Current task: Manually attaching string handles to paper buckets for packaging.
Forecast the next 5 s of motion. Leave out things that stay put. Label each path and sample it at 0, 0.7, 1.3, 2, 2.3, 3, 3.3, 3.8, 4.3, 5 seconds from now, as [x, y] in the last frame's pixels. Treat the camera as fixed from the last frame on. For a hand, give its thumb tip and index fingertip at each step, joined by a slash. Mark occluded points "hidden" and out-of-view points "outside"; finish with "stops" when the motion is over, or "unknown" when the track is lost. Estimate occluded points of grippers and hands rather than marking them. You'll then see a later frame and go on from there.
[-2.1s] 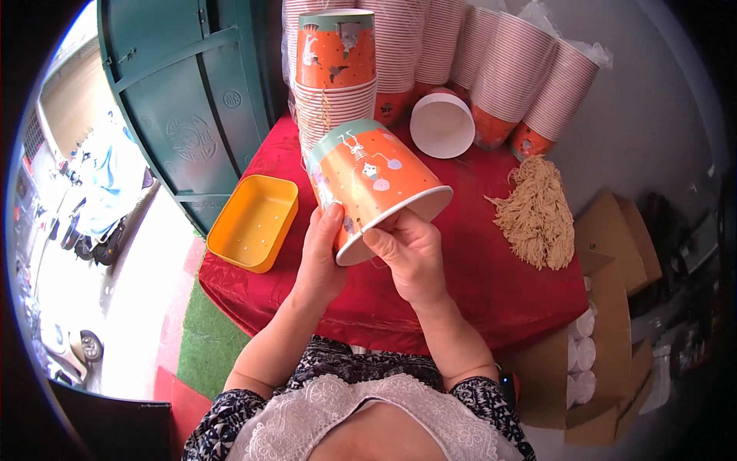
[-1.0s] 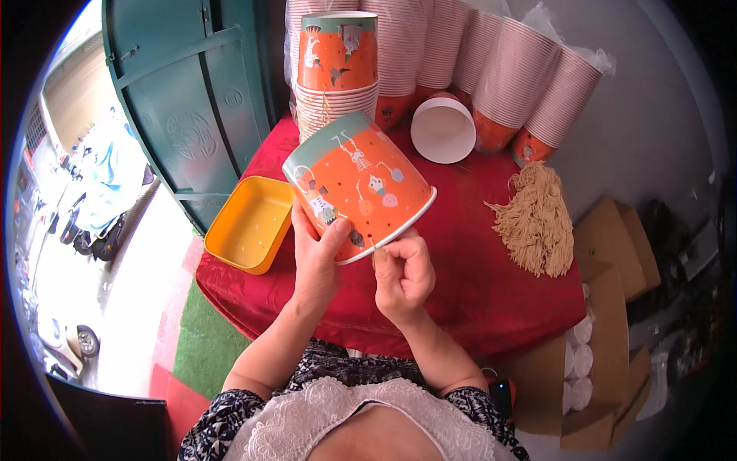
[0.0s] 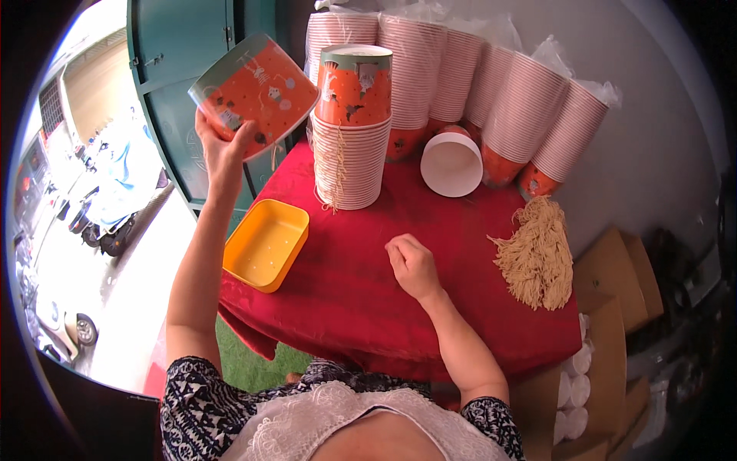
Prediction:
orange paper bucket: [256, 95] [283, 31] [344, 42] [352, 70] [353, 72] [353, 77] [354, 79] [353, 81] [350, 82] [359, 90]
left hand: [253, 124]/[206, 104] [280, 45]/[242, 31] [333, 58]/[319, 34] [343, 84]/[331, 49] [342, 86]/[332, 50] [340, 94]/[332, 56] [342, 96]/[333, 57] [343, 98]/[330, 58] [332, 90]/[320, 57] [410, 53]/[384, 42]
right hand: [391, 245]/[390, 245] [380, 266]/[383, 269] stops

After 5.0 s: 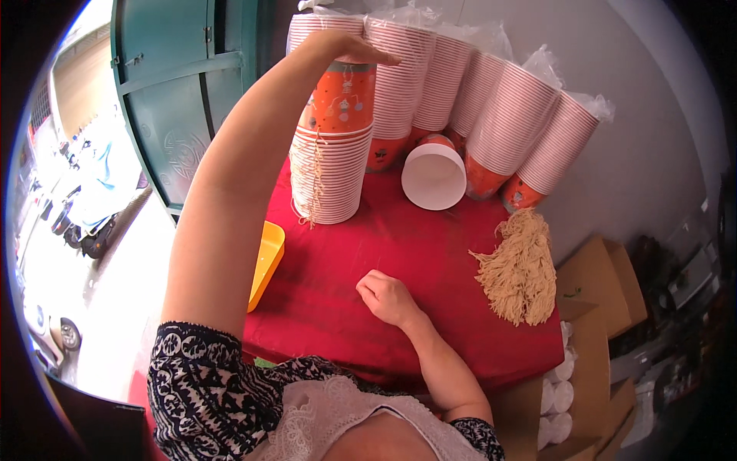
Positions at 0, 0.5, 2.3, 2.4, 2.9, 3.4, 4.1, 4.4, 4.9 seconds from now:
orange paper bucket: [434, 175] [434, 175] [435, 176] [432, 175] [433, 175] [433, 180] [430, 189] [436, 210] [404, 245]
left hand: [398, 60]/[372, 47] [398, 66]/[370, 57] [403, 245]/[399, 252] [403, 247]/[397, 251] [404, 250]/[399, 252] [405, 249]/[398, 254] [403, 248]/[398, 251] [383, 233]/[387, 237] [336, 204]/[348, 208]
right hand: [361, 286]/[363, 288] [362, 288]/[365, 288] [461, 172]/[459, 162] [456, 163]/[454, 157] [455, 159]/[453, 155] [457, 161]/[454, 157] [474, 177]/[479, 178] [481, 199]/[477, 196] [441, 222]/[434, 226]

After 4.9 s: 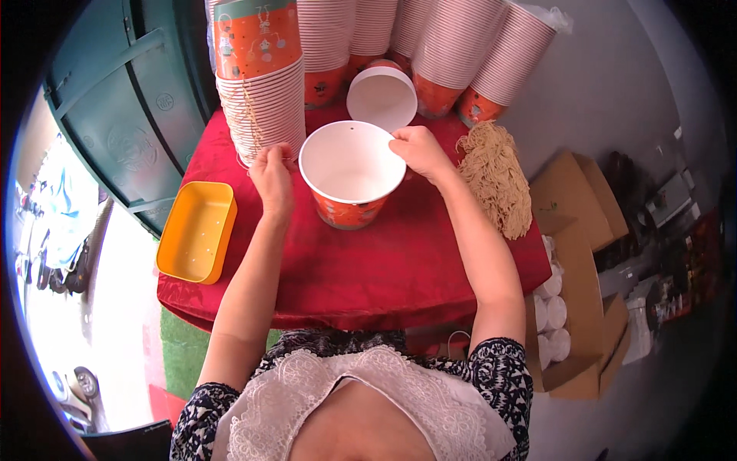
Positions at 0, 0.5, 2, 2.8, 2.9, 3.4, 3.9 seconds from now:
piece of tan string: hidden hidden hidden [420, 229] [421, 228] [409, 242] [413, 245]
left hand: [276, 149]/[289, 149] [275, 161]/[289, 164] [272, 163]/[284, 165] [267, 159]/[277, 162] [284, 176]/[286, 182] [352, 239]/[342, 266] [338, 256]/[334, 258]
right hand: [391, 143]/[385, 149] [474, 153]/[470, 158] [472, 193]/[471, 190] [372, 251]/[375, 251] [372, 248]/[376, 247] [355, 258]/[360, 258] [350, 262]/[351, 267]

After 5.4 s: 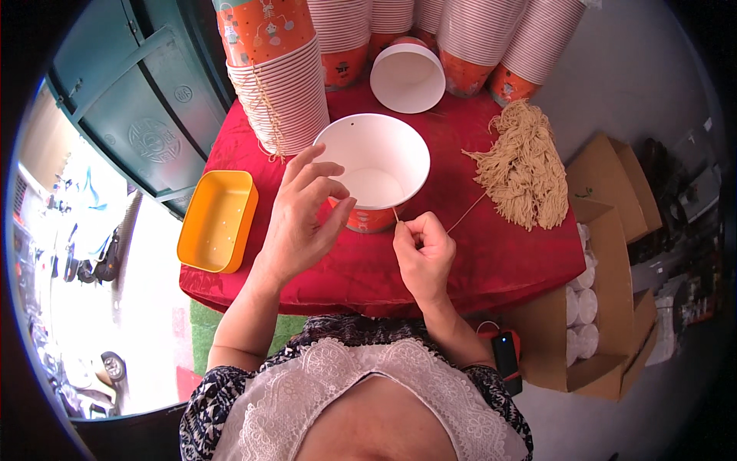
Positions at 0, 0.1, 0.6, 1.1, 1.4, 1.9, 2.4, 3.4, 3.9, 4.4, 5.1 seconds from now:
orange paper bucket: [372, 171] [372, 171] [371, 165] [358, 182] [339, 149] [344, 153] [345, 155] [359, 149] stops
piece of tan string: [455, 225] [455, 224] [458, 221] [469, 209] [436, 232] [441, 231] [462, 220] [469, 211] [469, 210] [468, 197] [392, 268]
left hand: [346, 202]/[341, 195] [347, 196]/[344, 190] [383, 202]/[391, 199] [390, 233]/[380, 232] [373, 186]/[364, 187] [379, 185]/[370, 187] [373, 191]/[370, 190] [384, 185]/[379, 188] [382, 183]/[379, 188] [389, 191]/[385, 189] [383, 189]/[381, 186]
right hand: [398, 224]/[406, 237] [398, 221]/[407, 235] [395, 207]/[401, 220] [411, 213]/[406, 239] [391, 178]/[394, 200] [386, 173]/[383, 181] [392, 202]/[390, 201] [392, 177]/[396, 178] [392, 179]/[394, 179] [397, 176]/[391, 173] [397, 182]/[404, 184]

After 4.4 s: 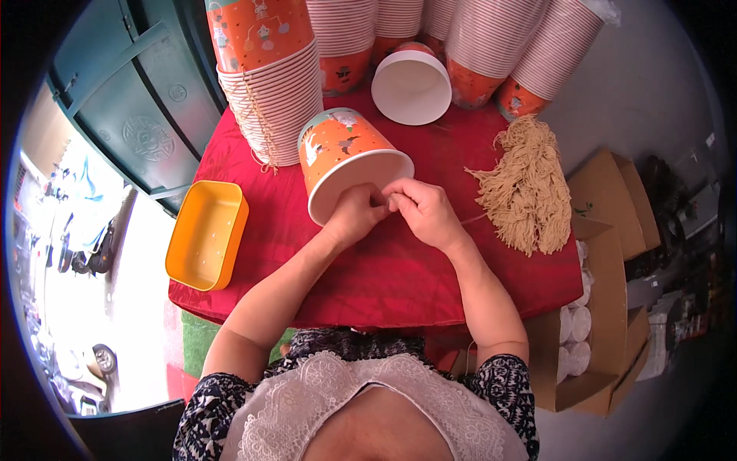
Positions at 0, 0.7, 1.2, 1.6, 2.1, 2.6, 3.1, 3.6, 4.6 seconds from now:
piece of tan string: [469, 220] [386, 289] [377, 283] stops
left hand: [387, 208]/[383, 205] [381, 206]/[379, 203] [380, 205]/[379, 203] [381, 207]/[379, 205] [381, 205]/[379, 203] [376, 202]/[374, 202] [377, 206]/[375, 201] [371, 200]/[375, 190] [373, 203]/[372, 197]
right hand: [396, 197]/[389, 193] [396, 201]/[403, 203] [378, 238]/[385, 242] [395, 203]/[391, 190] [390, 199]/[390, 195] [389, 205]/[389, 207] [390, 194]/[390, 190] [389, 194]/[385, 188] [389, 200]/[386, 194]

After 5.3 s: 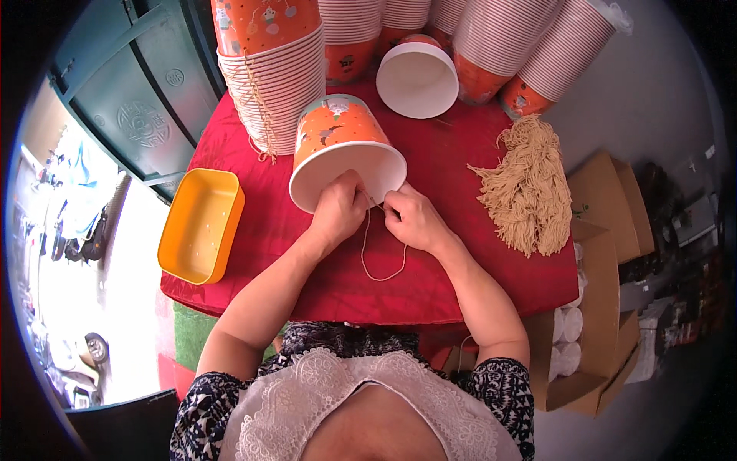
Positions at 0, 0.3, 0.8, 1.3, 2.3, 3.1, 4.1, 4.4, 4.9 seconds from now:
left hand: [359, 192]/[358, 189] [364, 193]/[359, 193] [377, 194]/[373, 197] [375, 206]/[375, 200] [373, 201]/[373, 198] [376, 196]/[376, 198] [361, 194]/[374, 193] [365, 200]/[366, 194] [368, 202]/[366, 199]
right hand: [389, 211]/[390, 207] [391, 214]/[392, 208] [391, 213]/[391, 205] [390, 207]/[391, 204] [396, 205]/[400, 204] [387, 202]/[388, 192] [382, 196]/[383, 195] stops

